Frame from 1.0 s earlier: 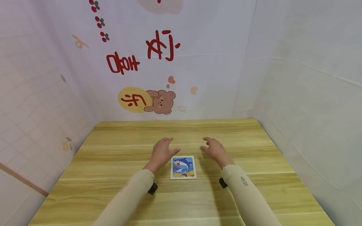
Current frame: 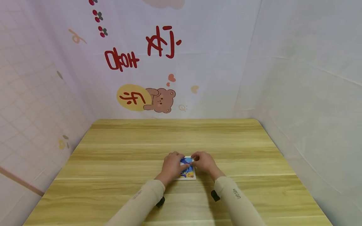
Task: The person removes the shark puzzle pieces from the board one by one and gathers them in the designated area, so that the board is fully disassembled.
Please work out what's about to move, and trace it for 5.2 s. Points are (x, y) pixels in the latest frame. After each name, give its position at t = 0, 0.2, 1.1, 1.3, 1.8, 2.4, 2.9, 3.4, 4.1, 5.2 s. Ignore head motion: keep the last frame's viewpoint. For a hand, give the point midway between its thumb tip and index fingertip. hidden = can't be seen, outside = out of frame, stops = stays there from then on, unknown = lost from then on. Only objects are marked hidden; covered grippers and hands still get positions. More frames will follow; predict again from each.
light blue corner puzzle piece: (189, 161) (189, 161) (189, 160) (189, 160) (190, 159) (204, 159) (230, 160) stops
left hand: (187, 163) (186, 164) (186, 164) (186, 164) (186, 165) (185, 165) (185, 166) (185, 166) (184, 166) (177, 164)
right hand: (191, 162) (190, 163) (190, 162) (190, 162) (191, 162) (206, 161) (232, 161) (233, 163) (233, 162) (186, 163)

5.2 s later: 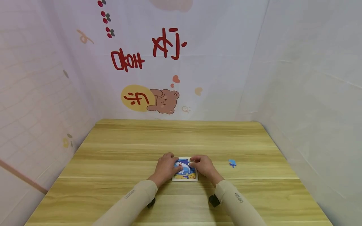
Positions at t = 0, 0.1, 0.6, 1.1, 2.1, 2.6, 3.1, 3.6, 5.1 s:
dark blue shark-back puzzle piece: (185, 162) (185, 162) (184, 162) (185, 161) (190, 160) (203, 161) (216, 161) (223, 162) (222, 163)
right hand: (189, 164) (189, 164) (188, 165) (188, 164) (190, 161) (204, 163) (217, 164) (224, 165) (182, 163)

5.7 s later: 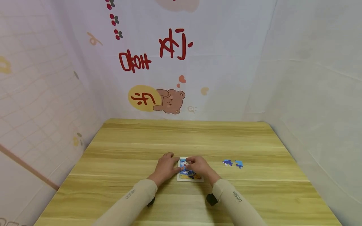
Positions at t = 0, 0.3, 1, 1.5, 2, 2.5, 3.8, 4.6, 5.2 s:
blue and white corner puzzle piece: (183, 163) (183, 162) (183, 162) (184, 161) (197, 159) (211, 162) (214, 162) stops
left hand: (181, 165) (181, 165) (181, 165) (181, 165) (181, 165) (182, 166) (182, 165) (193, 173) (194, 173)
right hand: (185, 165) (185, 165) (185, 163) (185, 161) (199, 159) (212, 162) (211, 162) (199, 171) (199, 170)

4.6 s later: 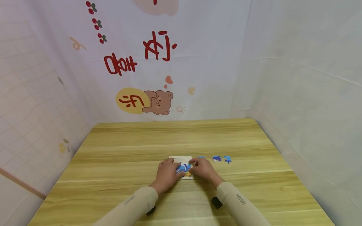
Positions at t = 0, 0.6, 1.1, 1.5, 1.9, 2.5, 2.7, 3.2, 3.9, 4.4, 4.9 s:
blue striped edge puzzle piece: (188, 167) (188, 166) (188, 167) (189, 165) (197, 168) (222, 172) (229, 171) stops
left hand: (182, 170) (183, 171) (183, 172) (183, 171) (183, 171) (183, 171) (183, 171) (183, 171) (179, 170) (175, 171) (176, 171)
right hand: (188, 169) (188, 168) (188, 168) (189, 165) (198, 168) (225, 170) (231, 170) (234, 169) (206, 164) (183, 166) (182, 169)

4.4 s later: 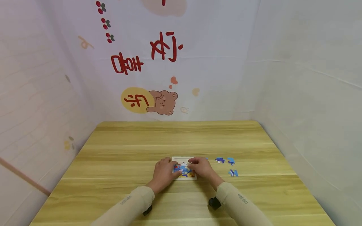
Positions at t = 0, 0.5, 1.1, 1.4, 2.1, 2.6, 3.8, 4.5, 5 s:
white and blue shark-belly puzzle piece: (184, 168) (184, 168) (183, 166) (183, 166) (200, 167) (218, 169) hidden (221, 170) (221, 170)
right hand: (188, 166) (186, 169) (185, 168) (185, 167) (202, 167) (221, 169) (216, 168) (182, 167) (179, 170)

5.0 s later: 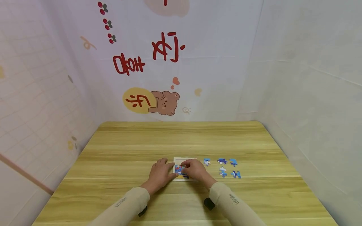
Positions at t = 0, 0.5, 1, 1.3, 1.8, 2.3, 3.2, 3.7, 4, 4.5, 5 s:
blue and red edge puzzle piece: (178, 169) (179, 169) (179, 168) (182, 167) (203, 168) (208, 170) hidden hidden hidden hidden hidden
left hand: (175, 171) (175, 171) (175, 171) (175, 171) (176, 171) (176, 171) (176, 170) (184, 172) stops
right hand: (181, 170) (179, 170) (180, 169) (184, 168) (204, 170) (211, 173) (202, 172) (193, 175) stops

